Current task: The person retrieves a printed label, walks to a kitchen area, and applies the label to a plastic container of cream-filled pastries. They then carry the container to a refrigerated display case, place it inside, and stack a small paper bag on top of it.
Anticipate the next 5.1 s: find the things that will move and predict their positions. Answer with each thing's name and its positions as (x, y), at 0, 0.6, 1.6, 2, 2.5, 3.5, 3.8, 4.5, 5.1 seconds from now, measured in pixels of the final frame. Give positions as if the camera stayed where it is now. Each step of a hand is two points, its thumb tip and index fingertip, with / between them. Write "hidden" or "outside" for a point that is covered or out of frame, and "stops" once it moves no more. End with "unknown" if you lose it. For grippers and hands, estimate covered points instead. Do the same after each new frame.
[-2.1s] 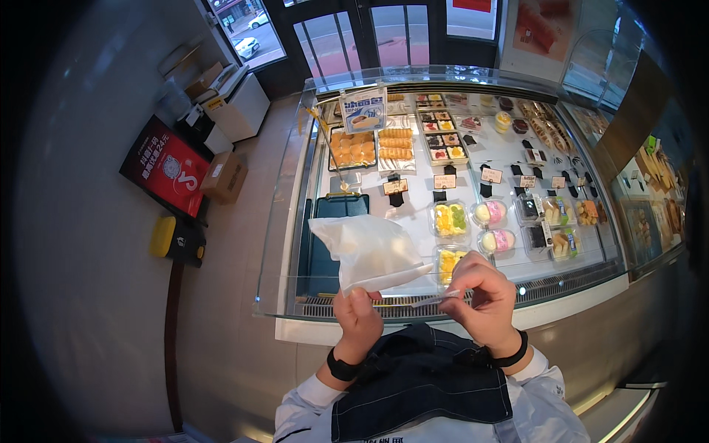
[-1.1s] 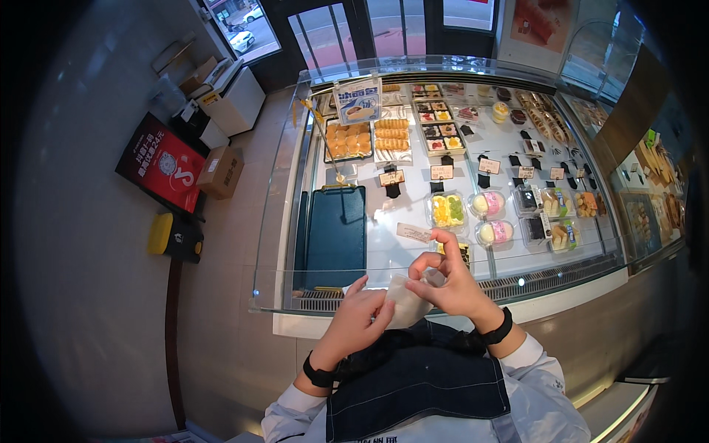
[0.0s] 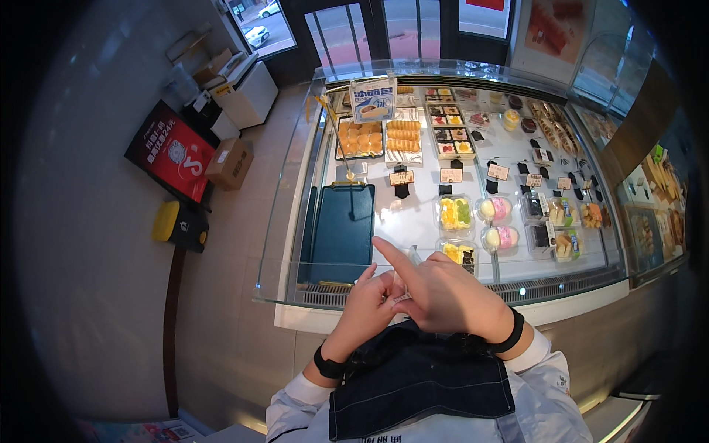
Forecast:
small white paper pastry bag with round logo: (410, 266) (375, 246) (418, 313) (418, 308) (420, 308) (422, 292) (416, 305) (413, 271) (389, 276)
white printed label: (400, 295) (370, 291) (406, 298) (409, 294) (413, 295) (421, 293) hidden hidden hidden
small white label backing paper: hidden hidden hidden hidden hidden hidden (370, 266) (335, 273) hidden
left hand: (405, 290)/(395, 294) (364, 266)/(374, 251) (393, 293)/(402, 295) (399, 293)/(405, 293) (404, 295)/(406, 296) (412, 304)/(400, 308) (408, 297)/(404, 296) (401, 295)/(404, 290) (369, 251)/(385, 252)
right hand: (410, 304)/(382, 239) (392, 306)/(405, 283) (411, 287)/(417, 285) (414, 285)/(421, 281) (418, 285)/(426, 280) (423, 289)/(424, 282) (425, 292)/(427, 289) (433, 289)/(425, 282) (415, 300)/(402, 297)

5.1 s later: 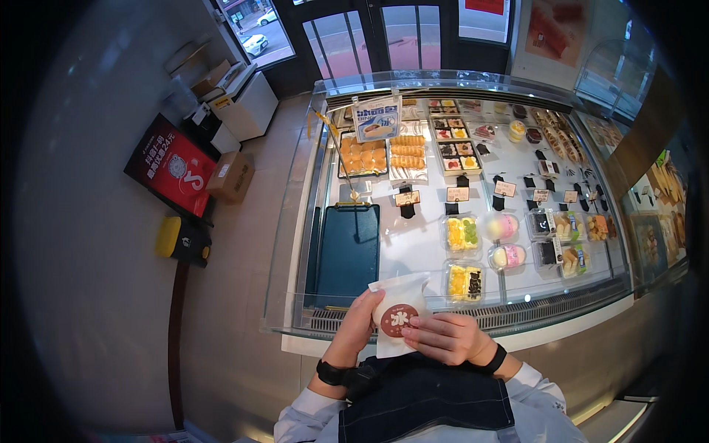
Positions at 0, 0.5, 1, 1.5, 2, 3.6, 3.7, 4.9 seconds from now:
small white paper pastry bag with round logo: (399, 316) (359, 243) (367, 228) (369, 226) (370, 227) (357, 225) stops
small white label backing paper: hidden hidden hidden (339, 240) (369, 247) hidden hidden (554, 403)
left hand: (377, 287)/(393, 286) (345, 220)/(353, 229) (355, 212)/(358, 220) (339, 216)/(344, 219) (375, 223)/(375, 222) (359, 190)/(366, 198) (363, 186)/(372, 192) (553, 396)/(557, 393)
right hand: (424, 339)/(412, 337) (446, 299)/(440, 279) (467, 304)/(463, 293) (455, 301)/(451, 291) (454, 295)/(451, 288) (452, 282)/(455, 269) (438, 274)/(447, 256) (555, 411)/(560, 409)

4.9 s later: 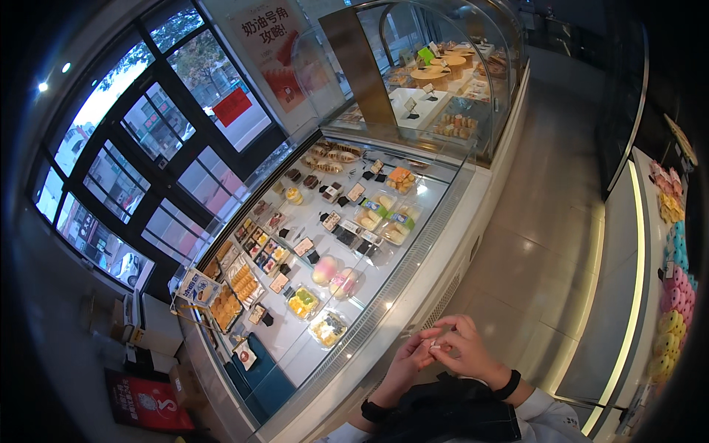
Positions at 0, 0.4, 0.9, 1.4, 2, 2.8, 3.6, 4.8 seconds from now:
small white label backing paper: (432, 346) (505, 303) (526, 224) (532, 170) (552, 128) hidden hidden hidden
left hand: (426, 341)/(437, 333) (503, 302)/(509, 295) (529, 214)/(532, 208) (528, 173)/(537, 181) (551, 133)/(554, 137) (562, 89)/(564, 94) (545, 57)/(548, 60) (503, 40)/(500, 38)
right hand: (434, 351)/(438, 346) (507, 309)/(512, 304) (534, 216)/(535, 210) (535, 170)/(534, 163) (554, 123)/(551, 120) (601, 190)/(601, 192) (589, 112)/(589, 115) (536, 68)/(537, 70)

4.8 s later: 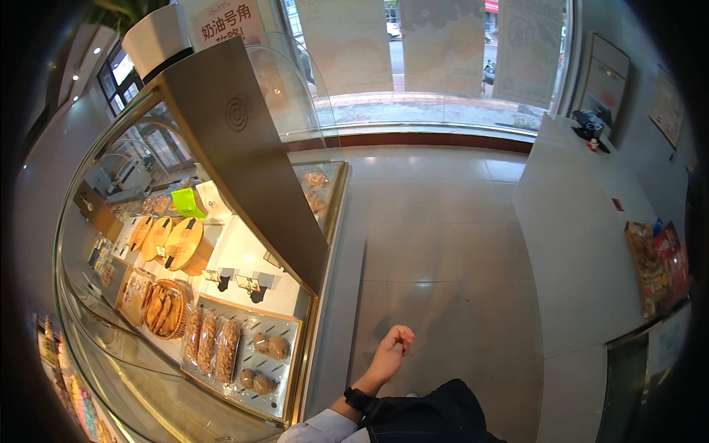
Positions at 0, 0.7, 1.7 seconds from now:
left hand: (400, 348)/(412, 336) (408, 220)/(412, 214) (316, 127)/(307, 126)
right hand: (479, 434)/(479, 434) (511, 206)/(510, 207) (402, 136)/(403, 137)

